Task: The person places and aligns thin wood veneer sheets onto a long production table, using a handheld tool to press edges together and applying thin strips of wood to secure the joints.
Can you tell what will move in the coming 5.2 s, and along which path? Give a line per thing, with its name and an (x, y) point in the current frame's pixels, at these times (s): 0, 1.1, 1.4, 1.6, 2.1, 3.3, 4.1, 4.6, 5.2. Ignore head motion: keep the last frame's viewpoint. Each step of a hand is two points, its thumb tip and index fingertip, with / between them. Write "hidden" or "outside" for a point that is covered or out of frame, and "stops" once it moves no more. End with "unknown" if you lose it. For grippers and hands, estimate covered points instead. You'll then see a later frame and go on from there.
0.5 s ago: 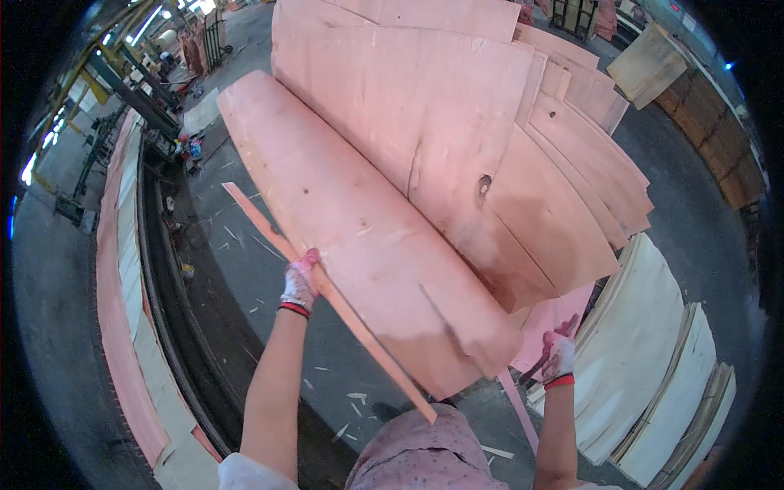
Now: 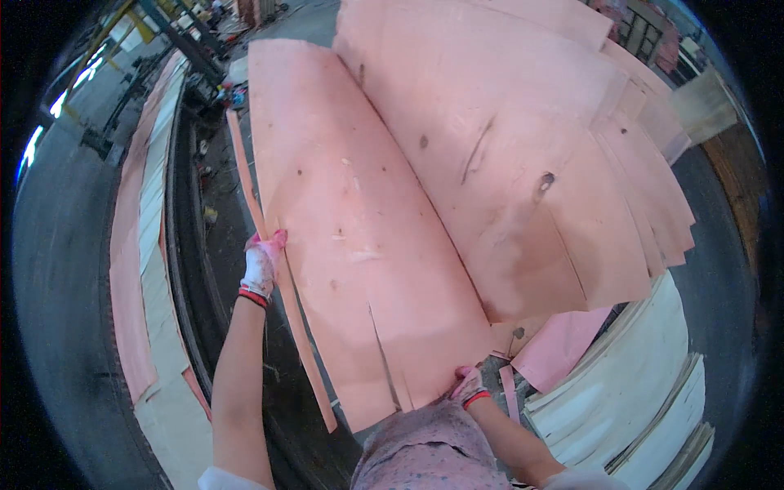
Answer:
large pink veneer sheet: (353, 239) (160, 383) (142, 440) (142, 470) (125, 473) outside (169, 471) (167, 466) (169, 462)
thin pink wood strip: (279, 272) (152, 455) outside outside outside outside outside outside outside
flat metal knife tool: hidden (376, 436) (319, 438) (284, 438) (196, 400) (196, 446) (200, 417) (197, 414) (198, 411)
left hand: (286, 228)/(283, 228) (130, 453)/(133, 426) outside outside outside outside outside outside outside
right hand: (459, 368)/(454, 370) (358, 407)/(345, 414) (298, 415)/(285, 416) (265, 424)/(255, 426) (184, 398)/(184, 401) (188, 449)/(190, 442) (186, 414)/(188, 409) (183, 409)/(187, 403) (183, 407)/(187, 399)

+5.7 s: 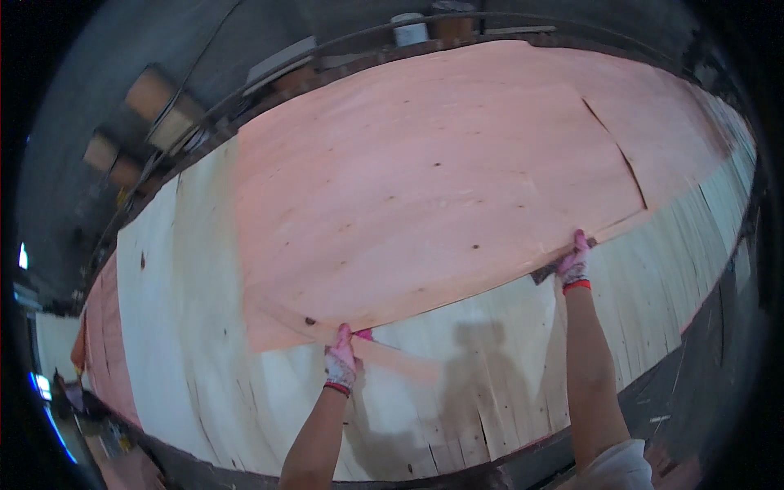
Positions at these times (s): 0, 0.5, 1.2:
large pink veneer sheet: (435, 194) (356, 215) (282, 303)
thin pink wood strip: (347, 343) (347, 332) (233, 459)
flat metal knife tool: (562, 261) (567, 313) hidden
left hand: (339, 328)/(340, 328) (344, 319)/(350, 316) (232, 457)/(236, 436)
right hand: (573, 231)/(564, 229) (580, 262)/(570, 284) (483, 449)/(483, 444)

